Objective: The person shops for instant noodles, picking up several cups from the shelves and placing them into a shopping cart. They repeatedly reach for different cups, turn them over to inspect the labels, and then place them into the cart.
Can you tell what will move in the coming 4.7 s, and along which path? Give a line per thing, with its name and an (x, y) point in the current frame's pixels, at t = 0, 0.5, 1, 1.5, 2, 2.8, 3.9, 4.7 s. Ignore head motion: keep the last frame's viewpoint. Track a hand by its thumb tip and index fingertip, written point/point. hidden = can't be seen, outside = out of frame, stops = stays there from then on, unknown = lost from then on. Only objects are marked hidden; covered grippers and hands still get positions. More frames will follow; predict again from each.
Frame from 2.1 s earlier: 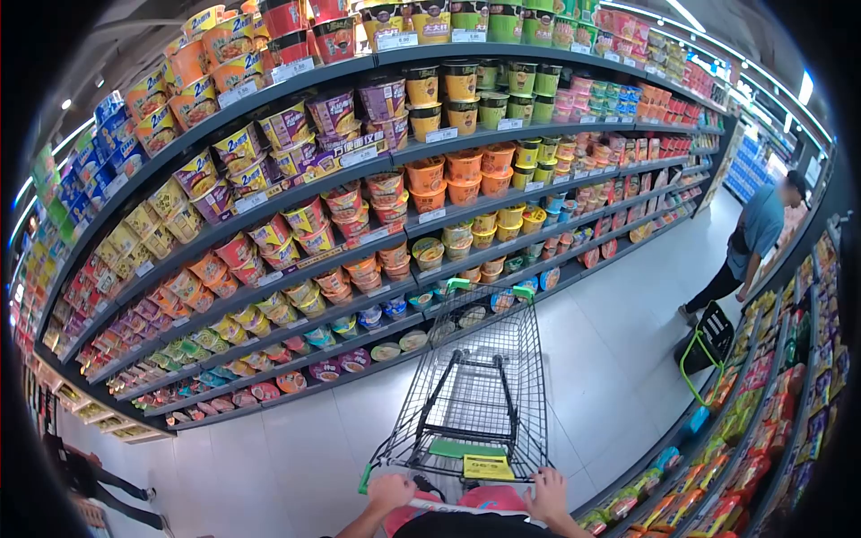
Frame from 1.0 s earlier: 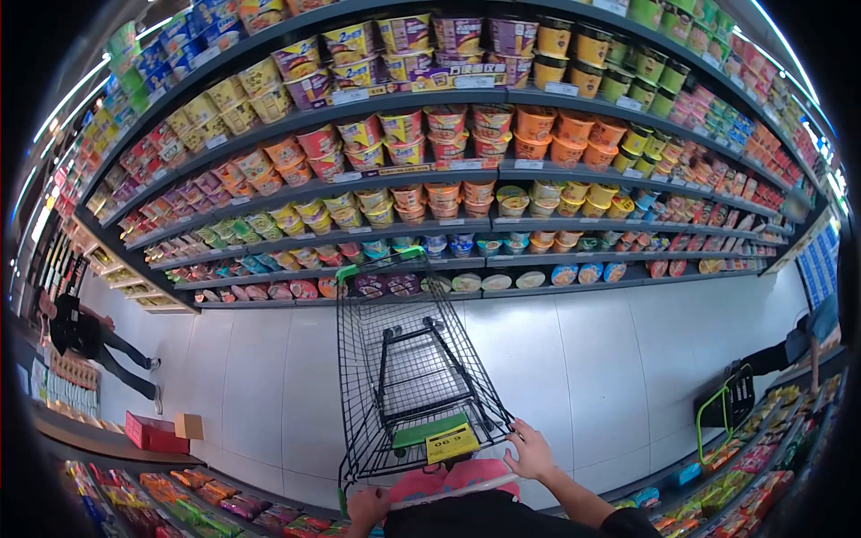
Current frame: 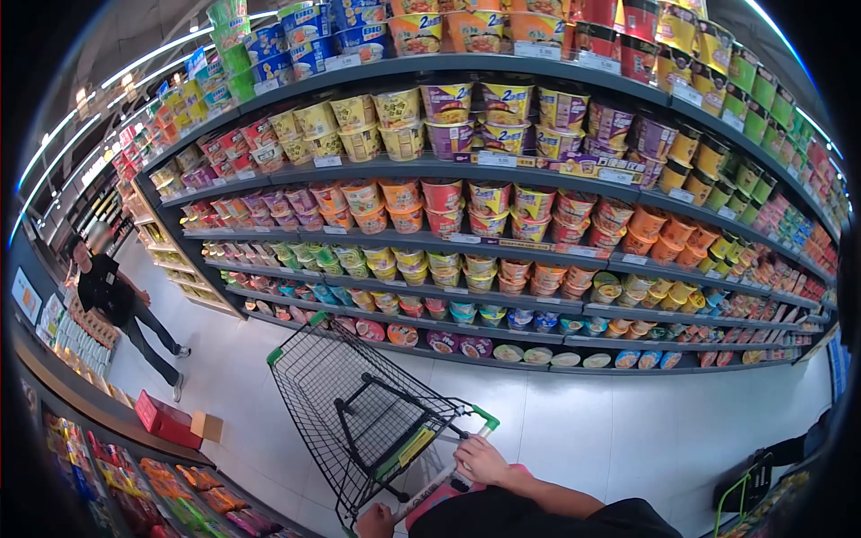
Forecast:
black wire shopping cart with green corners: (366, 414) (334, 397) (316, 383) (309, 374) (301, 351) stops
yellow and purple noodle cup: (447, 101) (447, 101) (446, 99) (450, 118) (422, 306) (403, 327) (332, 385) (341, 383)
left hand: (386, 507)/(381, 511) (387, 439)/(385, 445) (368, 407)/(371, 418) (359, 373)/(357, 378) (393, 280)/(395, 268) (371, 309)/(346, 294) (336, 378)/(318, 377) (337, 372)/(334, 372)
right hand: (458, 465)/(459, 457) (434, 329)/(431, 315) (436, 108)/(467, 81) (436, 128)/(472, 95) (433, 275)/(434, 268) (394, 316)/(409, 292) (529, 447)/(545, 446) (519, 441)/(534, 443)

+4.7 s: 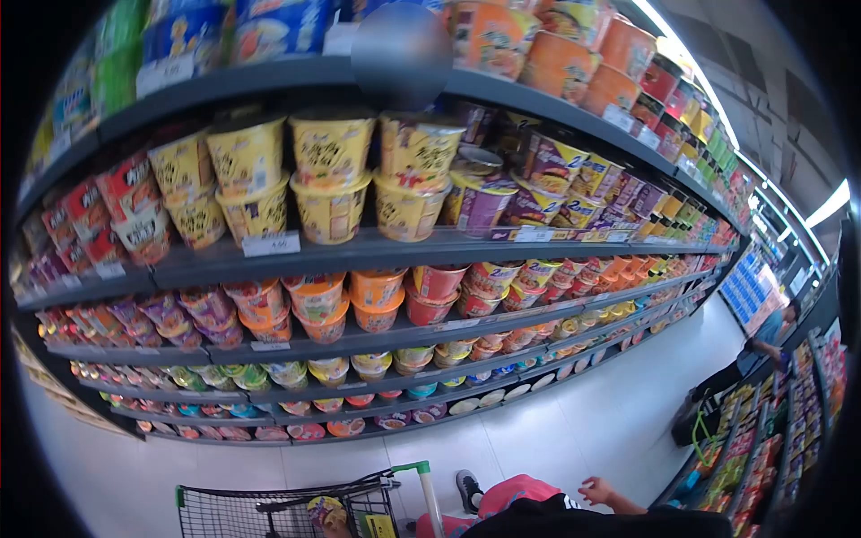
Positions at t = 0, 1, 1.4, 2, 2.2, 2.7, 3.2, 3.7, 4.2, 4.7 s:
yellow and purple noodle cup: (552, 161) (550, 162) (559, 225) (501, 423) (492, 425) (499, 417) (500, 434) (486, 471) outside (319, 514)
left hand: (334, 516)/(325, 514) (394, 508)/(387, 506) (402, 471)/(394, 467) (498, 430)/(460, 409) (495, 430)/(448, 414) (496, 435)/(445, 418) (511, 440)/(447, 422) (478, 486)/(437, 456) outside (338, 517)/(312, 523)
right hand: (576, 489)/(582, 483) (557, 171)/(594, 150) (598, 243)/(601, 197) (530, 416)/(514, 380) (522, 417)/(514, 381) (518, 428)/(512, 384) (535, 415)/(492, 413) (517, 455)/(472, 447) (479, 483)/(461, 466) (591, 500)/(599, 483)

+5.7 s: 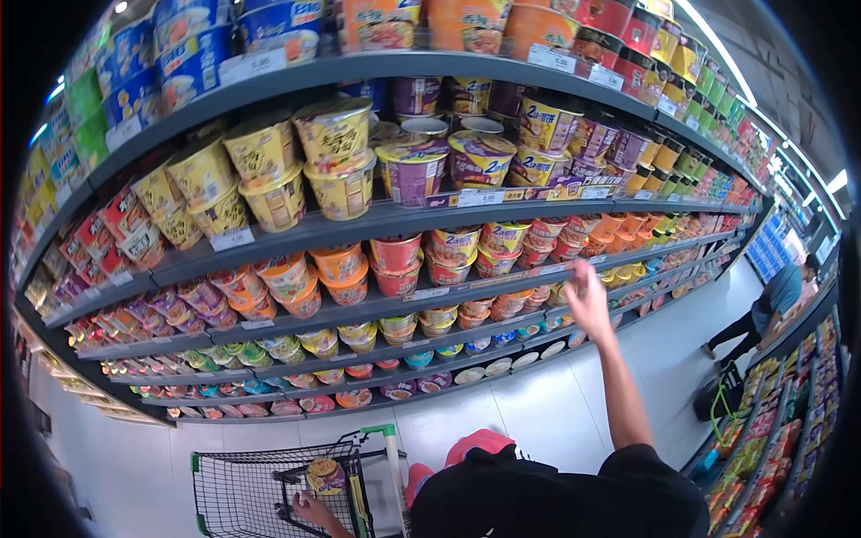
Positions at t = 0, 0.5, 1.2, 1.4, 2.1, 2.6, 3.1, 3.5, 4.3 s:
yellow and purple noodle cup: (548, 126) (546, 124) (527, 262) (509, 319) (490, 350) (503, 337) (504, 356) (495, 352) (487, 353)
left hand: (301, 491)/(295, 493) (314, 489)/(303, 490) (447, 327)/(408, 314) (507, 317)/(457, 299) (506, 339)/(452, 333) (517, 340)/(462, 328) (522, 351)/(461, 337) (533, 371)/(469, 345) (483, 354)/(454, 340)
right hand: (567, 289)/(577, 266) (548, 132)/(590, 113) (571, 258)/(553, 206) (545, 306)/(523, 265) (528, 344)/(516, 306) (525, 341)/(521, 299) (540, 334)/(502, 327) (552, 335)/(514, 312) (521, 343)/(497, 313)

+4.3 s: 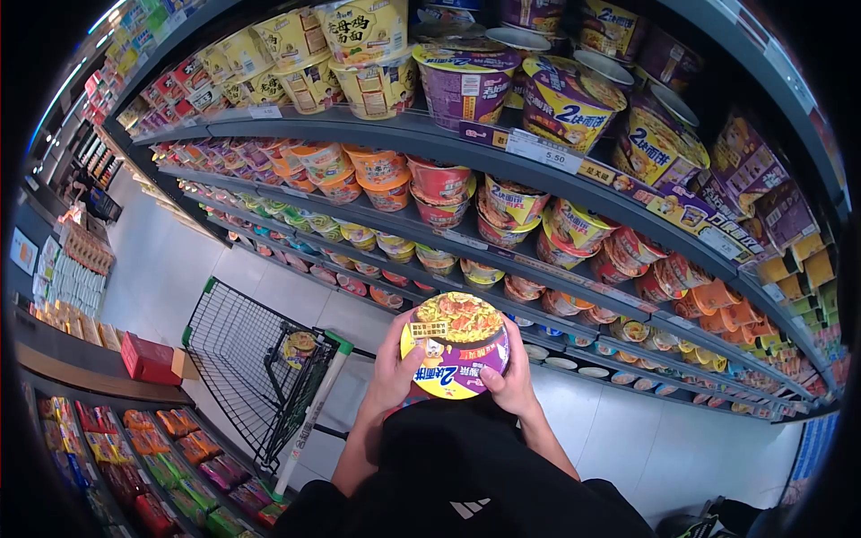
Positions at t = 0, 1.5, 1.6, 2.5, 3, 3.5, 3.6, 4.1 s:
black wire shopping cart with green corners: (262, 370) (262, 370) (262, 370) (223, 352) (229, 347) (229, 339) (226, 338) (210, 332)
yellow and purple noodle cup: (453, 347) (293, 344) (281, 353) (219, 372) (265, 374) (285, 375) (282, 373) (266, 373)
left hand: (423, 348)/(419, 310) (298, 356)/(275, 329) (270, 363)/(262, 331) (241, 383)/(218, 368) (281, 368)/(261, 377) (302, 377)/(280, 371) (298, 377)/(277, 370) (290, 362)/(277, 353)
right hand: (476, 369)/(491, 312) (323, 365)/(334, 313) (311, 370)/(323, 321) (287, 387)/(290, 357) (314, 403)/(312, 365) (317, 406)/(310, 364) (316, 407)/(308, 364) (305, 388)/(308, 367)

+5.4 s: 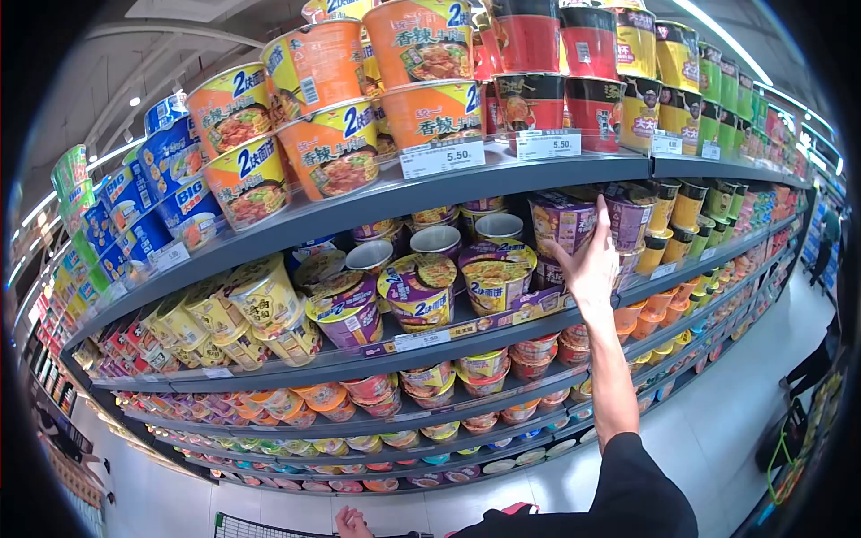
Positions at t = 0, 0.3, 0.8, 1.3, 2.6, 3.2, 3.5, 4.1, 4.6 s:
purple noodle cup with cartoon figure: (565, 225) (535, 316) (442, 465) (425, 470) (472, 464) (522, 444) (552, 433) (542, 442) (483, 494)
left hand: (354, 517)/(344, 507) (377, 484)/(360, 472) (420, 472)/(410, 431) (426, 474)/(391, 443) (460, 471)/(450, 437) (527, 453)/(480, 421) (548, 443)/(513, 414) (532, 452)/(491, 432) (472, 503)/(433, 483)
right hand: (547, 246)/(606, 199) (552, 352)/(587, 275) (458, 477)/(475, 423) (448, 485)/(470, 448) (492, 478)/(496, 449) (536, 455)/(552, 422) (580, 431)/(566, 417) (568, 432)/(550, 423) (500, 499)/(482, 463)

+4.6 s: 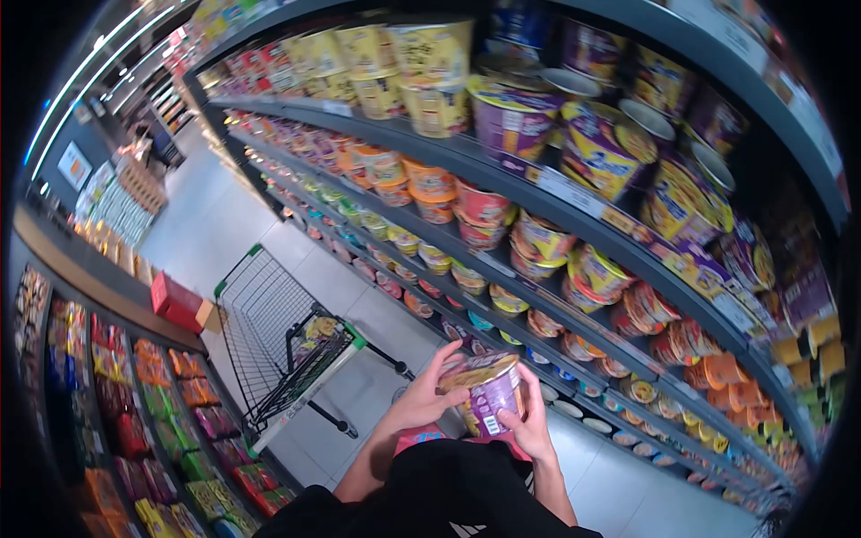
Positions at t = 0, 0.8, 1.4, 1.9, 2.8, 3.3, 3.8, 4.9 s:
black wire shopping cart with green corners: (289, 343) (289, 343) (271, 322) (271, 316) (289, 304) stops
purple noodle cup with cartoon figure: (487, 394) (306, 350) (269, 336) (298, 352) hidden hidden hidden hidden
purple noodle cup with cartoon figure: (805, 296) (805, 296) (805, 296) (805, 296) (805, 296) (805, 296) (805, 296) (537, 342)
left hand: (470, 393)/(458, 342) (294, 357)/(296, 317) (281, 340)/(261, 331) (309, 358)/(287, 347) (305, 320)/(302, 319) (389, 296)/(390, 288) (467, 340)/(469, 334) (469, 324)/(488, 295)
right hand: (495, 413)/(515, 364) (313, 367)/(320, 320) (300, 359)/(315, 333) (305, 358)/(328, 339) (349, 355)/(372, 329) (609, 367)/(632, 353) unknown

